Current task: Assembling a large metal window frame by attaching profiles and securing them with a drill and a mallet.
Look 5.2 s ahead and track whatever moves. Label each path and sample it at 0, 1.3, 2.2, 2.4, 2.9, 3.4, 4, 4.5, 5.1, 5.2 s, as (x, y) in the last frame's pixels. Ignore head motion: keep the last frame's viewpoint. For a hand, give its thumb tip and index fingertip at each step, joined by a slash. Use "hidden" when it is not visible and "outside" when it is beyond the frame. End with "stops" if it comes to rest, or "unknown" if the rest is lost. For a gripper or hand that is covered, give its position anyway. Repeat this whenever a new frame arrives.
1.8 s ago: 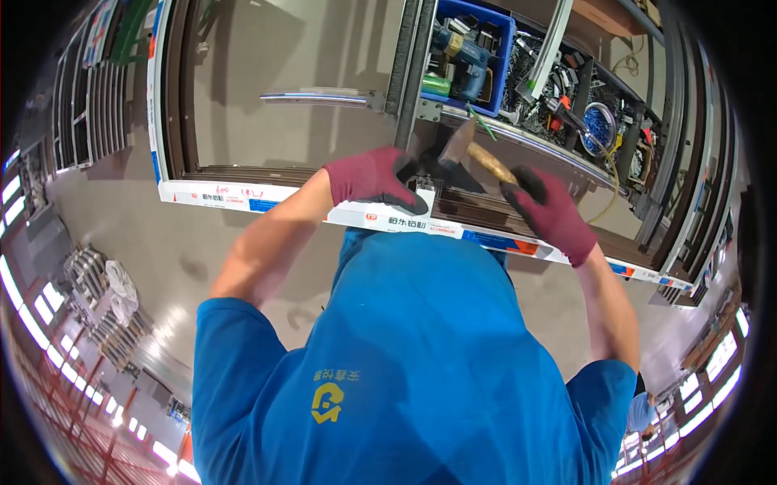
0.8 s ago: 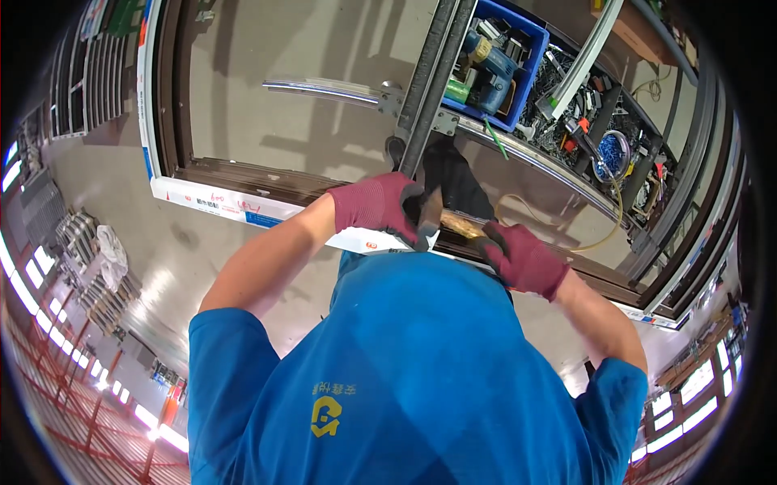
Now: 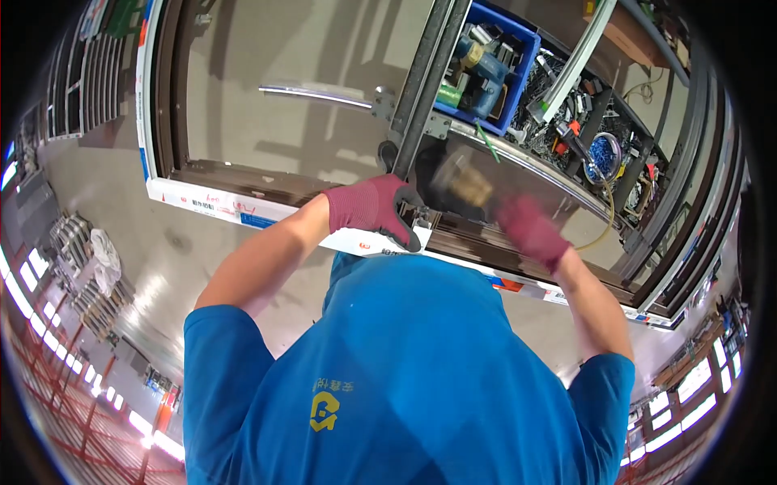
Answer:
wooden-handled hammer: (471, 188) (602, 152) hidden hidden hidden hidden hidden hidden hidden hidden
blue drill with yellow tape: (482, 64) (482, 64) (560, 99) (609, 143) (510, 170) (469, 164) (456, 156) (445, 162) stops
left hand: (405, 243)/(411, 208) (339, 219)/(334, 203) (353, 228)/(347, 217) (359, 221)/(347, 210) (360, 228)/(355, 216) (360, 228)/(356, 217) (359, 233)/(353, 212) (357, 227)/(352, 215) stops
right hand: (499, 221)/(492, 204) (594, 158)/(605, 161) (564, 132)/(558, 124) (628, 178)/(604, 161) (573, 145)/(525, 123) (514, 123)/(478, 114) (512, 119)/(476, 109) (483, 115)/(447, 103) (483, 120)/(446, 105) (482, 122)/(445, 107)

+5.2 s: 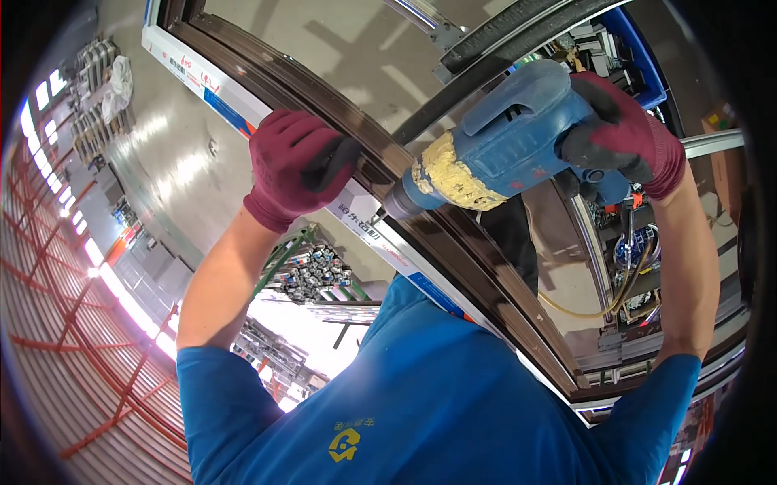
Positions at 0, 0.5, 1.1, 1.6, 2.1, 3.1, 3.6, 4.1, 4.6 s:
blue drill with yellow tape: (500, 149) (527, 142) (520, 149) (515, 138) (505, 141) (638, 217) (623, 71) stops
left hand: (344, 156)/(339, 141) (338, 158)/(332, 149) (328, 169)/(322, 145) (331, 166)/(326, 145) (336, 168)/(334, 140) (333, 175)/(324, 154) (337, 175)/(326, 148) (328, 146)/(328, 134) (350, 77)/(348, 71)
right hand: (581, 136)/(542, 84) (601, 137)/(559, 78) (599, 144)/(565, 103) (591, 160)/(561, 101) (578, 136)/(546, 93) (676, 229)/(653, 196) (637, 91)/(608, 72) (599, 132)/(587, 133) (468, 345)/(479, 336)

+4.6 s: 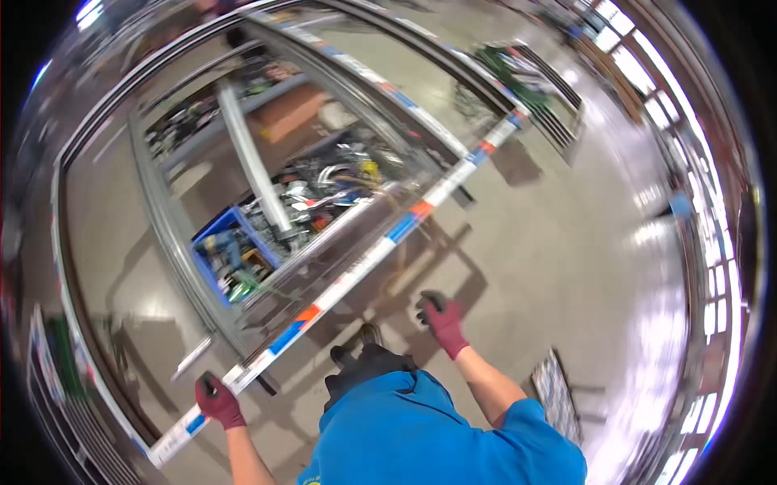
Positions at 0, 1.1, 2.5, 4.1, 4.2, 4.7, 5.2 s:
long metal profile with printed protective film: hidden (574, 417) (553, 400) (603, 419) (602, 424) (582, 444) (564, 442)
left hand: (209, 375)/(208, 376) (389, 369)/(380, 368) (490, 381)/(481, 380) (552, 348)/(545, 348) (552, 351)/(545, 350) (552, 354)/(545, 352) (567, 376)/(561, 369)
right hand: (424, 306)/(421, 298) (475, 428)/(467, 431) (507, 380)/(494, 389) (601, 422)/(596, 413) (602, 426)/(597, 416) (570, 447)/(564, 446) (554, 436)/(562, 430)

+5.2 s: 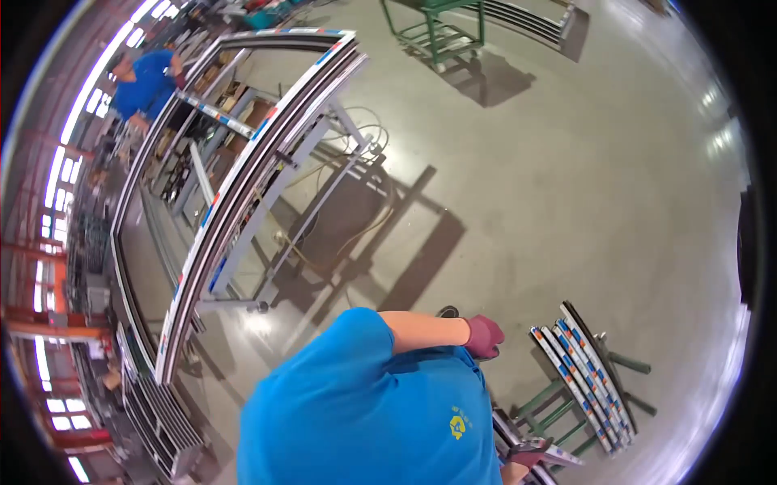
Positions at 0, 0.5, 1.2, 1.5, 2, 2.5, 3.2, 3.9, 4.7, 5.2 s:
long metal profile with printed protective film: (544, 450) (560, 441) (575, 442) (572, 438) (571, 430) (562, 409) (550, 399) (549, 396) (550, 414) (490, 377)
left hand: (494, 356)/(493, 344) (510, 386)/(532, 355) (530, 402)/(552, 389) (529, 386)/(541, 378) (526, 367)/(537, 358) (510, 336)/(521, 332) (497, 337)/(513, 330) (536, 370)/(552, 347) (532, 394)/(546, 362) (396, 313)/(393, 284)
right hand: (525, 439)/(541, 433) (522, 410)/(553, 411) (555, 403)/(546, 384) (554, 395)/(545, 376) (555, 382)/(535, 364) (540, 366)/(524, 356) (557, 401)/(556, 403) (548, 418)/(563, 410) (553, 433)/(560, 427) (519, 424)/(530, 413)

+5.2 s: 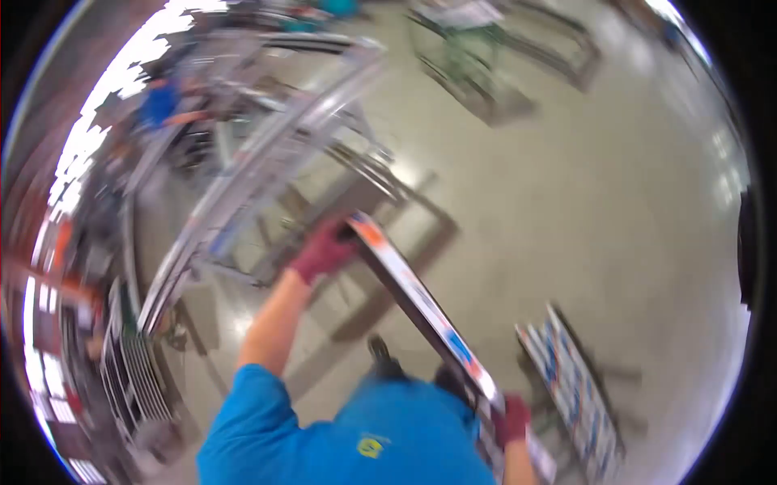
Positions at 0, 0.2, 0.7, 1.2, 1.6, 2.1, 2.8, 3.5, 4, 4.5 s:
long metal profile with printed protective film: (452, 339) (381, 331) (244, 326) (232, 266) (215, 208) (214, 195) (188, 198) (190, 200) (198, 194) (193, 191)
left hand: (355, 249)/(356, 225) (283, 247)/(281, 215) (181, 328)/(179, 316) (237, 406)/(233, 405) (251, 354)/(245, 356) (222, 314)/(218, 314) (225, 314)/(221, 310) (209, 333)/(210, 334) (234, 306)/(236, 300) (218, 293)/(223, 290)
right hand: (490, 412)/(503, 401) (460, 397)/(470, 379) (344, 335)/(335, 315) (249, 239)/(244, 233) (231, 189)/(224, 189) (227, 166)/(218, 169) (226, 304)/(229, 303) (214, 311)/(217, 316) (217, 307)/(217, 308) (216, 303)/(219, 307)

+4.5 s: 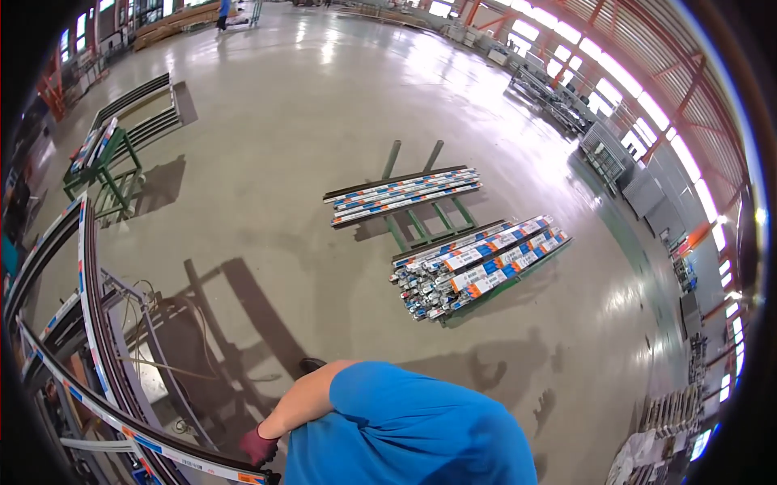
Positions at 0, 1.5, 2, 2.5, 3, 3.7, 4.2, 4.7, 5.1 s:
long metal profile with printed protective film: (107, 416) (108, 410) (130, 420) (138, 444) (127, 434) (117, 420) (116, 420) (111, 421) (105, 412)
left hand: (248, 476)/(245, 473) (249, 458)/(252, 457) (239, 483)/(233, 482) (263, 478)/(259, 473) (270, 468)/(269, 464) (274, 462)/(265, 462) (266, 456)/(258, 454) (244, 466)/(252, 467) (229, 425)/(225, 426)
right hand: (259, 465)/(264, 464) (255, 473)/(260, 473) (258, 448)/(254, 445) (266, 467)/(249, 468) (270, 472)/(260, 471) (250, 470)/(230, 437) (249, 456)/(230, 436) (240, 445)/(219, 423) (228, 428)/(212, 417)

